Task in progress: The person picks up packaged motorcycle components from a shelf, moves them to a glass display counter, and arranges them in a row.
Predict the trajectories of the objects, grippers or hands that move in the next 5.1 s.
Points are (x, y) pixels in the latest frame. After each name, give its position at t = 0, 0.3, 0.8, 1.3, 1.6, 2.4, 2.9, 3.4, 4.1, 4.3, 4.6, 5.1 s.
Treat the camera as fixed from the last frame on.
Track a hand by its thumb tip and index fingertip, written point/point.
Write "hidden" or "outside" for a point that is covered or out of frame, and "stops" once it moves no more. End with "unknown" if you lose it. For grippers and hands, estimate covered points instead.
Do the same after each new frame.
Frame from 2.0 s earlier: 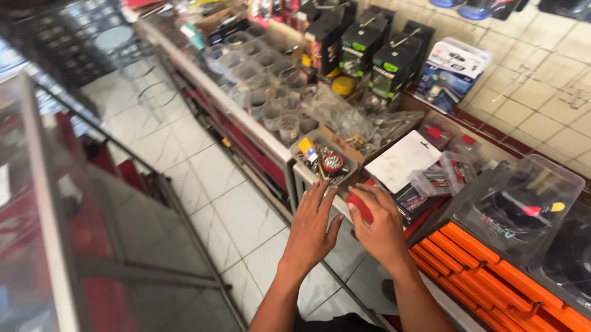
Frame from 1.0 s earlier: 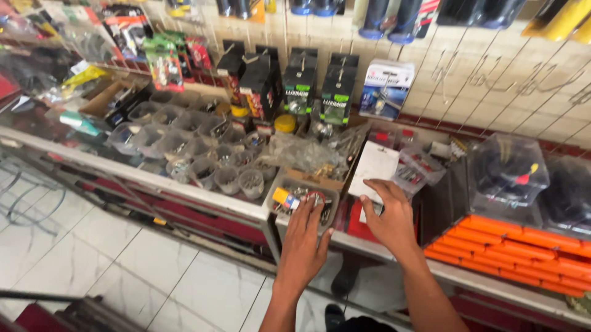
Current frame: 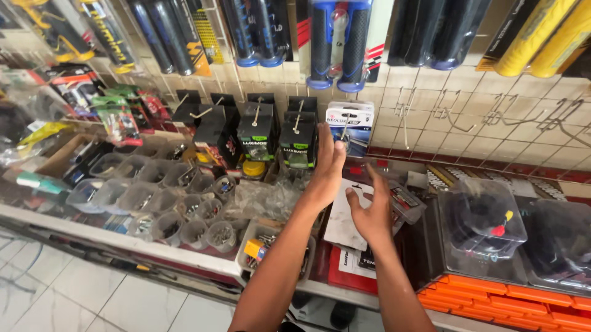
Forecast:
blue and white Neolux LED bulb pack: (350, 128) (347, 136) (353, 143) (354, 156) (350, 158) (332, 200) (306, 231) (254, 289) outside outside outside hidden
left hand: (339, 143)/(324, 122) (340, 144)/(317, 123) (343, 144)/(323, 125) (335, 140)/(331, 135) (334, 135)/(331, 136) (311, 209)/(303, 176) (289, 251)/(272, 221) (238, 328)/(243, 310) outside outside outside unknown
right hand: (350, 188)/(368, 161) (347, 173)/(374, 146) (346, 173)/(371, 144) (349, 186)/(374, 156) (351, 186)/(371, 158) (339, 206)/(352, 179) (309, 239)/(316, 212) (251, 306)/(246, 275) outside outside outside unknown

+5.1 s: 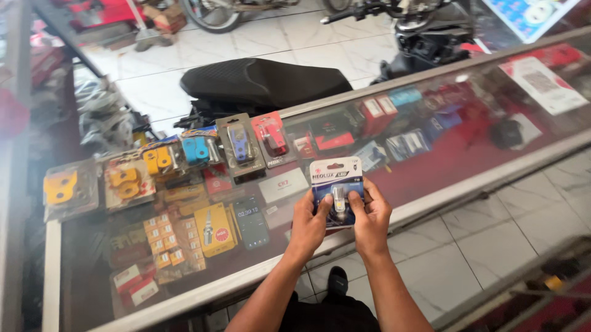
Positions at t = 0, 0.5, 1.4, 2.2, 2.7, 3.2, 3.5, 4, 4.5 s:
blue and white Neolux LED bulb pack: (338, 192) (341, 152) (302, 125) (303, 123) (299, 126) (301, 126) (300, 126) stops
left hand: (330, 197)/(334, 192) (347, 175)/(316, 139) (301, 142)/(294, 123) (294, 147)/(287, 128) (291, 146)/(288, 132) (291, 148)/(290, 135) (298, 150)/(296, 133) (308, 156)/(305, 135) (352, 174)/(352, 153)
right hand: (351, 191)/(353, 175) (354, 147)/(352, 132) (318, 125)/(317, 102) (308, 137)/(305, 117) (306, 139)/(302, 121) (306, 140)/(303, 122) (306, 141)/(301, 122) (321, 141)/(319, 121) (379, 191)/(382, 173)

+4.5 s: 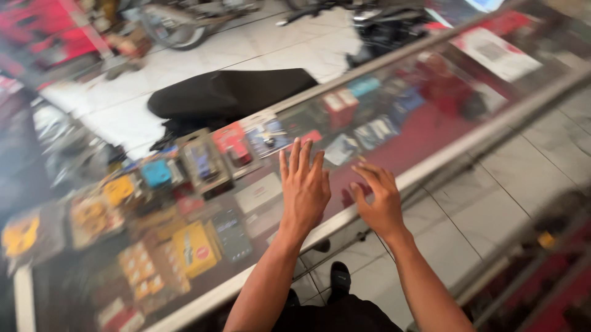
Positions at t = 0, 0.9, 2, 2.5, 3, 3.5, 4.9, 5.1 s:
left hand: (324, 173)/(321, 152) (492, 328)/(511, 319) outside outside unknown
right hand: (354, 186)/(354, 168) outside outside outside outside unknown

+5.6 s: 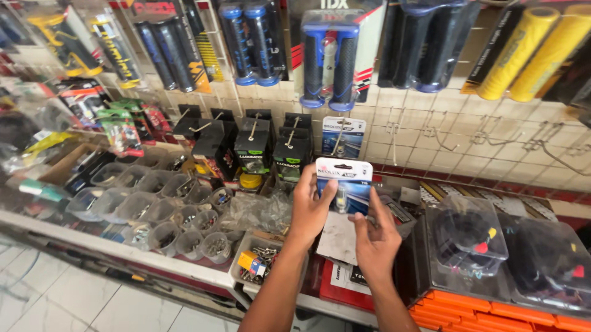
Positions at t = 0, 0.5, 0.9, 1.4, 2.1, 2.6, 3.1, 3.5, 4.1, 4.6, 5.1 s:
blue and white Neolux LED bulb pack: (343, 186) (328, 218) (318, 236) (276, 306) outside outside outside outside hidden hidden hidden
left hand: (336, 181)/(330, 169) (327, 229)/(305, 194) (313, 255)/(305, 238) outside/(260, 331) outside outside outside unknown
right hand: (357, 214)/(372, 187) (349, 228)/(355, 201) (337, 251)/(341, 221) outside/(284, 307) outside outside outside outside unknown

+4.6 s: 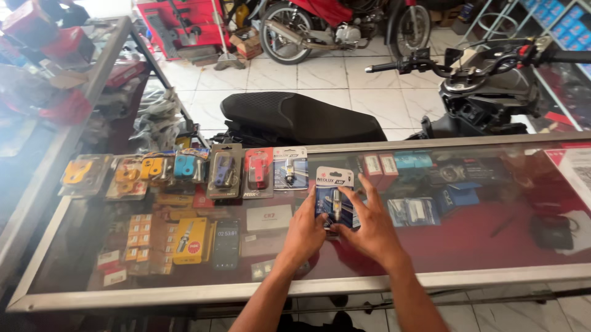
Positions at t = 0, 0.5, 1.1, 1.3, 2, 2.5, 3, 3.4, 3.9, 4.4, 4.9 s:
blue and white Neolux LED bulb pack: (335, 197) (333, 177) (324, 168) (322, 168) (322, 166) (323, 168) (319, 163) (326, 162) (286, 159) stops
left hand: (323, 215)/(312, 187) (308, 190)/(301, 166) (300, 180)/(295, 160) (301, 180)/(295, 162) (302, 180)/(297, 163) (303, 182)/(299, 163) (307, 184)/(302, 166) (304, 187)/(300, 167) (273, 168)/(267, 149) (269, 168)/(268, 154) (276, 172)/(272, 155)
right hand: (333, 229)/(339, 186) (337, 201)/(338, 168) (327, 184)/(326, 156) (327, 183)/(325, 156) (325, 184)/(324, 155) (325, 183)/(324, 152) (320, 182)/(319, 155) (323, 176)/(323, 153) (289, 175)/(286, 154) (286, 177)/(281, 158) (286, 178)/(280, 151)

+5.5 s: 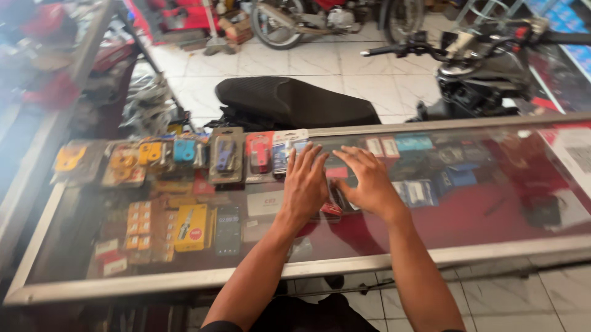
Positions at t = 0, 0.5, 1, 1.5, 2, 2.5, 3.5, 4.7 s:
left hand: (322, 171)/(325, 153) (381, 236)/(396, 207) (423, 328)/(448, 312) outside outside outside outside unknown
right hand: (335, 182)/(336, 151) (387, 240)/(401, 215) outside/(458, 326) outside outside outside unknown

